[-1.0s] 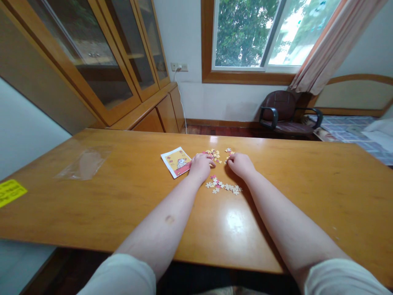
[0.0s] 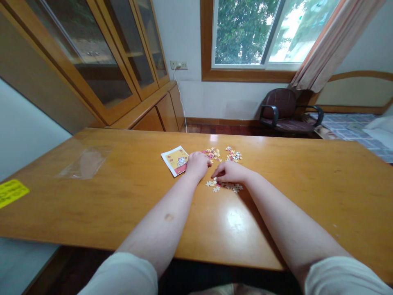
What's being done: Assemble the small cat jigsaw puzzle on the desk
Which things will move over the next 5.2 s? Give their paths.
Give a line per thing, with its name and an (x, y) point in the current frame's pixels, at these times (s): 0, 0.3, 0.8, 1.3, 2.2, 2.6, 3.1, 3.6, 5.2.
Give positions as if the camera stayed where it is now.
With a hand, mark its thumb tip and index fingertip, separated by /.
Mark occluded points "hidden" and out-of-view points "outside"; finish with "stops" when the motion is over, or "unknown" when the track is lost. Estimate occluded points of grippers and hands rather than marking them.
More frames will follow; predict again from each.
left hand: (208, 165)/(212, 166) (208, 162)/(212, 162) (213, 174)/(221, 162) (207, 162)/(209, 153) (211, 162)/(215, 162) (206, 159)/(211, 156) (205, 158)/(209, 154) (211, 165)/(217, 160) (198, 152)/(203, 150)
right hand: (218, 180)/(213, 179) (219, 172)/(218, 172) (231, 158)/(230, 161) (224, 184)/(219, 180) (223, 162)/(220, 162) (212, 177)/(211, 176) (213, 175)/(213, 173) (231, 158)/(230, 160) (218, 191)/(214, 190)

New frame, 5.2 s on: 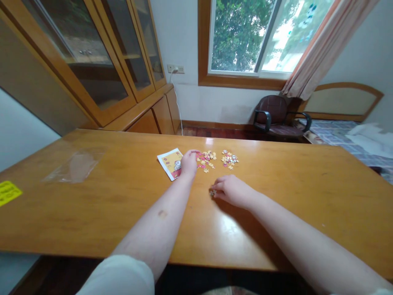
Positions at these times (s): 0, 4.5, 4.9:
right hand: (216, 194)/(212, 193) (234, 183)/(232, 183) (225, 187)/(224, 189)

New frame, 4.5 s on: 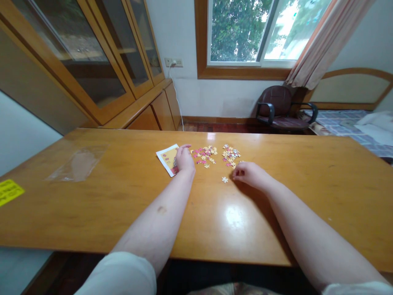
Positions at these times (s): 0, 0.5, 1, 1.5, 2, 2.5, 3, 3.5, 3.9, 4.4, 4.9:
pile of multicolored puzzle pieces: (231, 155) (231, 155) (231, 156) (228, 149) (225, 146) (227, 145) (227, 145) (227, 145) (227, 145) (223, 140) (212, 140)
pile of mostly yellow puzzle pieces: (206, 155) (206, 155) (206, 155) (206, 155) (206, 155) (201, 158) (210, 161) (210, 161) (210, 162) (211, 161) (216, 166)
right hand: (235, 178)/(234, 178) (226, 182)/(225, 184) (224, 167)/(233, 150) (217, 150)/(218, 142) (217, 148)/(216, 138) (197, 164)/(197, 150) (217, 163)/(216, 148) (215, 160)/(215, 146) (218, 159)/(219, 146) (217, 146)/(219, 136) (209, 143)/(206, 138)

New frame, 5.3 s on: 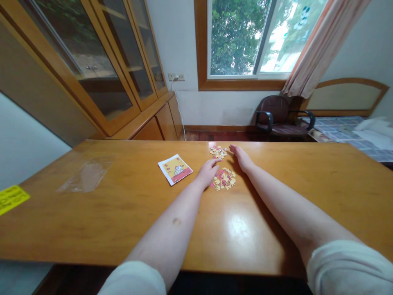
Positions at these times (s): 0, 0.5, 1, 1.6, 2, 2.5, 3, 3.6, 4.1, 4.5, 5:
left hand: (217, 166)/(222, 160) (211, 165)/(214, 160) (211, 166)/(215, 162) (211, 165)/(216, 162) (208, 165)/(212, 162) (212, 172)/(220, 173) (208, 173)/(213, 174) (208, 176)/(212, 179) (213, 173)/(218, 174) (219, 174)/(218, 172) (216, 171)/(218, 170)
right hand: (235, 146)/(229, 145) (221, 159)/(222, 156) (221, 156)/(221, 159) (233, 153)/(231, 153) (239, 168)/(235, 166) (234, 174)/(228, 175) (235, 172)/(230, 173) (230, 174)/(224, 173) (228, 176)/(223, 175) (232, 171)/(227, 170) (226, 176)/(222, 175)

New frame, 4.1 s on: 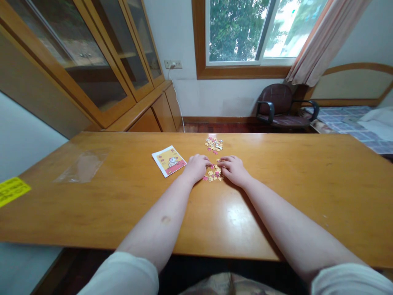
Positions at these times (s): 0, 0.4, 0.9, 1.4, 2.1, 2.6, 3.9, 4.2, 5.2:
left hand: (207, 165)/(213, 166) (213, 166)/(213, 164) (210, 163)/(212, 162) (193, 161)/(195, 160) (218, 173)/(219, 170) (203, 163)/(205, 164) (212, 166)/(216, 163) (213, 167)/(215, 168) (210, 166)/(214, 166)
right hand: (222, 168)/(217, 167) (226, 164)/(221, 162) (220, 168)/(216, 167) (229, 165)/(223, 167) (227, 164)/(222, 164) (232, 162)/(229, 163) (222, 173)/(223, 175) (222, 173)/(223, 174) (225, 165)/(224, 166)

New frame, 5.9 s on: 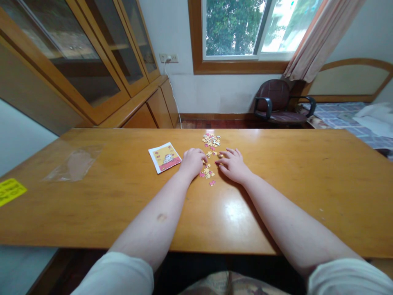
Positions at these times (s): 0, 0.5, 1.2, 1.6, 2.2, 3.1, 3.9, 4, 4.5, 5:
cat picture reference card: (165, 157) (165, 157) (165, 157) (165, 157) (165, 157) (165, 157) (165, 157) (165, 157) (163, 157) (156, 155)
pile of mostly yellow puzzle pieces: (211, 167) (211, 165) (218, 161) (217, 160) (219, 157) (225, 160) (231, 157) (229, 155) (233, 155) (234, 156)
left hand: (203, 160)/(207, 163) (202, 158)/(207, 158) (202, 160)/(205, 163) (198, 159)/(203, 157) (207, 165)/(215, 157) (202, 160)/(202, 152) (191, 153)/(197, 146) (192, 154)/(198, 148) (191, 157)/(197, 153) (192, 164)/(196, 160)
right hand: (220, 165)/(217, 164) (215, 175)/(211, 174) (220, 161)/(219, 161) (219, 165)/(218, 169) (222, 159)/(221, 149) (233, 154)/(231, 148) (216, 168)/(214, 157) (218, 165)/(217, 155) (226, 158)/(225, 158) (216, 180)/(214, 176)

